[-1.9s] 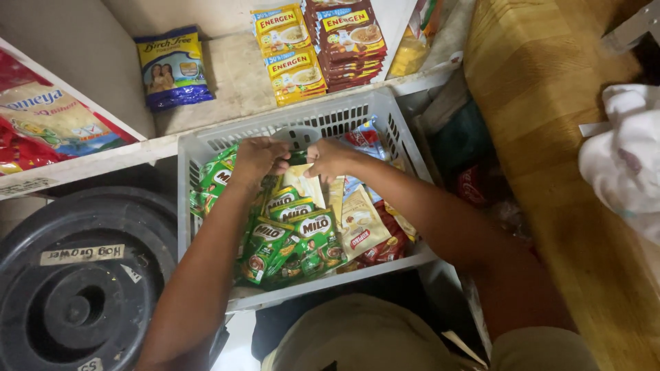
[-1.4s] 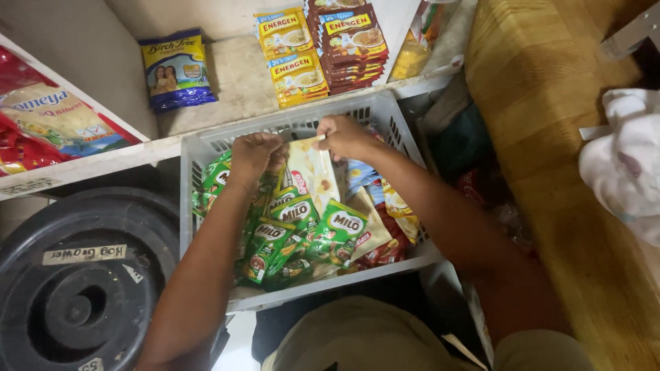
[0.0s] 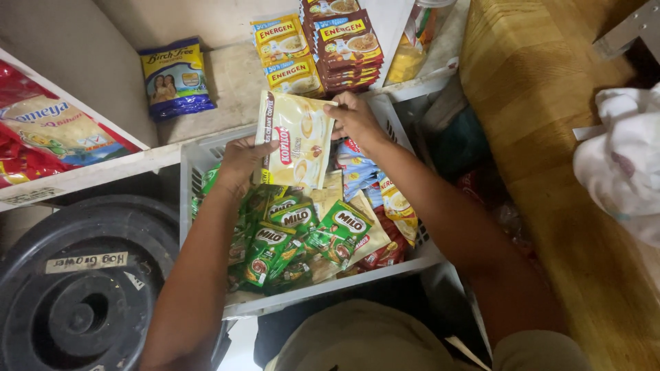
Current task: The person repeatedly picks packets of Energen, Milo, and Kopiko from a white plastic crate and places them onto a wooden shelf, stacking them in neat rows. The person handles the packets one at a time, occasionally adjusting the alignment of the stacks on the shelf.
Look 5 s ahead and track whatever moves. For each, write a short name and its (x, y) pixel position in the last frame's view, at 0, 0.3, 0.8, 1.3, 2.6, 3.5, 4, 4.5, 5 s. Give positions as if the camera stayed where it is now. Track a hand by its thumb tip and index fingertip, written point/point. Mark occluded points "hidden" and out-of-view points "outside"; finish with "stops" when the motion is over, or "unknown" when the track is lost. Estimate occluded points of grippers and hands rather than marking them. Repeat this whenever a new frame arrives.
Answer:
cream Kopiko coffee packet: (294, 140) (293, 141) (281, 144) (264, 179) (308, 186) stops
yellow Energen sachets: (397, 204) (397, 204) (397, 204) (397, 204) (319, 150) (295, 112) (288, 101) (275, 107) (291, 99)
left hand: (277, 145)/(279, 141) (270, 140)/(276, 138) (253, 125)/(256, 135) (265, 142)/(263, 155) (312, 172)/(315, 157) (276, 116)/(281, 114) (256, 113)/(261, 106) (255, 115)/(254, 119) (289, 129)/(285, 114)
right hand: (325, 105)/(329, 108) (324, 110)/(328, 114) (324, 109)/(326, 121) (357, 162)/(357, 156) (309, 140)/(303, 132) (305, 117)/(304, 109) (344, 78)/(329, 87) (317, 96)/(310, 113) (300, 126)/(299, 115)

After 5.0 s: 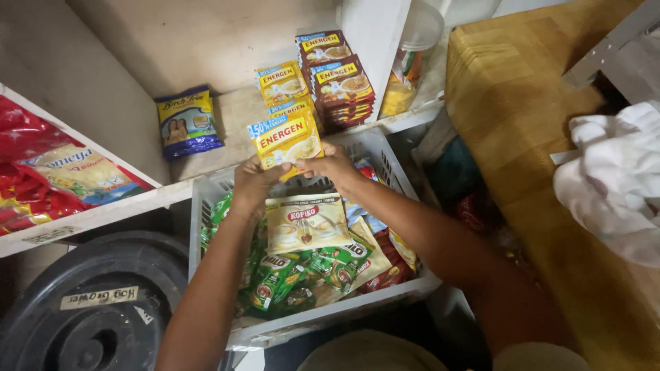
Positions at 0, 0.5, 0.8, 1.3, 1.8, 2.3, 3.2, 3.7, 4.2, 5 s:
yellow Energen sachets: (288, 141) (292, 151) (289, 154) (285, 111) (283, 67) (286, 75) (285, 70) stops
yellow Energen sachets: (403, 248) (403, 248) (403, 248) (403, 248) (403, 248) (403, 248) (403, 248) (403, 248) (403, 248) (389, 200)
left hand: (289, 165)/(284, 152) (276, 156)/(280, 154) (270, 153)/(277, 155) (260, 125)/(259, 123) (263, 77)/(260, 74) (272, 81)/(270, 82) (268, 77)/(266, 86) (248, 100)/(255, 104) (372, 202)/(378, 180) (356, 200)/(360, 193)
right hand: (298, 161)/(298, 151) (298, 151)/(295, 146) (305, 142)/(306, 146) (305, 98)/(307, 99) (306, 50)/(306, 49) (301, 58)/(301, 61) (291, 78)/(292, 76) (305, 115)/(310, 112) (343, 153)/(344, 148) (318, 141)/(315, 147)

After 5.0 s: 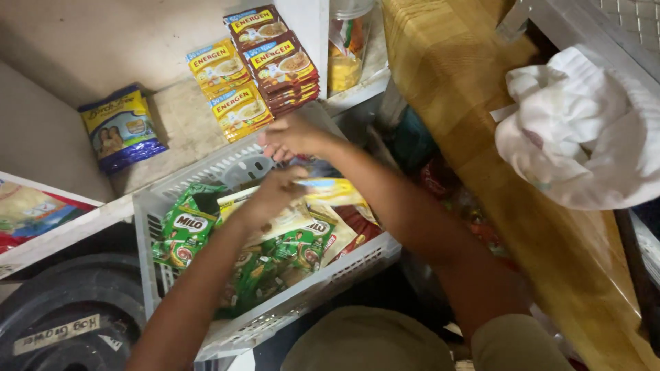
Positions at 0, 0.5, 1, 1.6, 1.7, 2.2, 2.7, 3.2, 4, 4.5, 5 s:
yellow Energen sachets: (332, 192) (258, 163) (254, 152) (257, 160) (255, 156) (253, 158) (262, 160) (255, 157) (253, 164) (247, 151) (249, 156)
left hand: (311, 192)/(315, 184) (232, 152)/(232, 152) (260, 176)/(257, 157) (258, 180)/(256, 159) (256, 181)/(254, 162) (246, 169)/(243, 154) (250, 169)/(248, 156) (244, 172)/(242, 159) (230, 168)/(232, 166) (241, 173)/(240, 157) (232, 164)/(229, 168)
right hand: (262, 138)/(263, 144) (266, 170)/(256, 157) (265, 179)/(259, 163) (262, 144)/(265, 150) (261, 167)/(260, 159) (259, 153)/(262, 157) (263, 154)/(266, 149) (263, 175)/(265, 159) (267, 155)/(273, 158) (258, 167)/(252, 148) (261, 149)/(262, 151)

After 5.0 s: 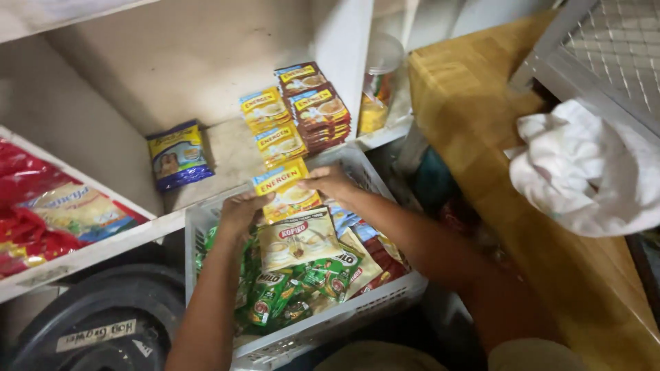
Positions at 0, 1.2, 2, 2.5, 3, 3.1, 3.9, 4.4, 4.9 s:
yellow Energen sachets: (286, 190) (268, 136) (279, 142) (277, 141) (277, 141) (276, 141) (277, 142) (280, 144) (268, 135)
left hand: (271, 196)/(267, 199) (245, 147)/(243, 144) (269, 154)/(266, 150) (265, 150)/(262, 149) (264, 150)/(262, 148) (264, 149)/(261, 148) (264, 152)/(261, 150) (267, 151)/(261, 158) (262, 158)/(264, 154)
right hand: (298, 184)/(297, 186) (293, 127)/(288, 125) (288, 153)/(285, 149) (281, 156)/(280, 145) (285, 155)/(281, 145) (286, 154)/(281, 145) (287, 155)/(278, 145) (290, 153)/(285, 147) (297, 165)/(300, 163)

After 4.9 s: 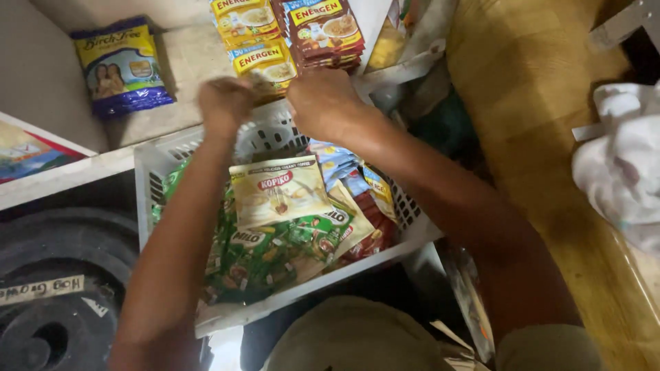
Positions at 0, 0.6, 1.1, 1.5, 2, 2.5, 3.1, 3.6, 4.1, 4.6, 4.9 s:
yellow Energen sachets: (378, 192) (350, 180) (320, 167) (272, 155) (252, 119) (227, 137) (258, 104) (258, 116) (262, 101) (271, 120) (273, 123)
left hand: (248, 92)/(250, 88) (368, 182)/(374, 155) (304, 156)/(308, 151) (253, 118)/(260, 123) (254, 133)/(250, 122) (220, 129)/(222, 124) (250, 131)/(244, 111) (218, 106)/(243, 101) (210, 109)/(257, 111) (273, 146)/(271, 132) (267, 130)/(271, 127)
right hand: (299, 111)/(302, 108) (293, 138)/(290, 139) (281, 121)/(281, 130) (285, 154)/(282, 150) (287, 97)/(273, 126) (291, 95)/(286, 124) (277, 121)/(269, 112) (273, 115)/(271, 117) (285, 95)/(285, 98) (282, 104)/(278, 104) (287, 99)/(281, 98)

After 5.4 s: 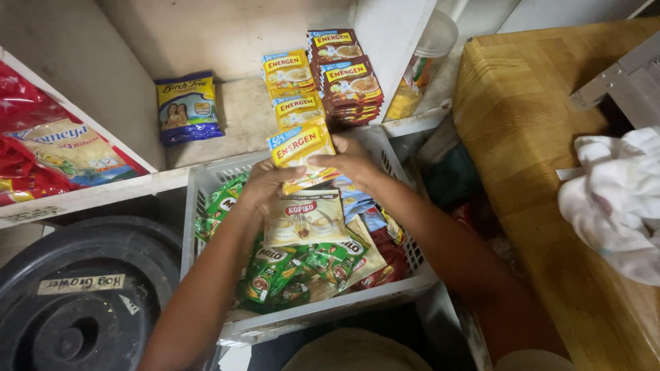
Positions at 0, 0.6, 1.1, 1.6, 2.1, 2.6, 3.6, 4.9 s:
yellow Energen sachets: (304, 156) (300, 159) (295, 132) (284, 71) (292, 75) (292, 73) (285, 70) (285, 70)
left hand: (303, 171)/(302, 160) (289, 159)/(292, 155) (274, 146)/(272, 143) (256, 82)/(257, 78) (270, 82)/(268, 79) (274, 81)/(271, 77) (282, 125)/(286, 125) (363, 208)/(368, 203)
right hand: (313, 157)/(311, 143) (316, 154)/(313, 154) (316, 123)/(317, 127) (309, 58)/(302, 63) (311, 56)/(309, 51) (301, 82)/(302, 82) (326, 129)/(326, 122) (326, 180)/(321, 180)

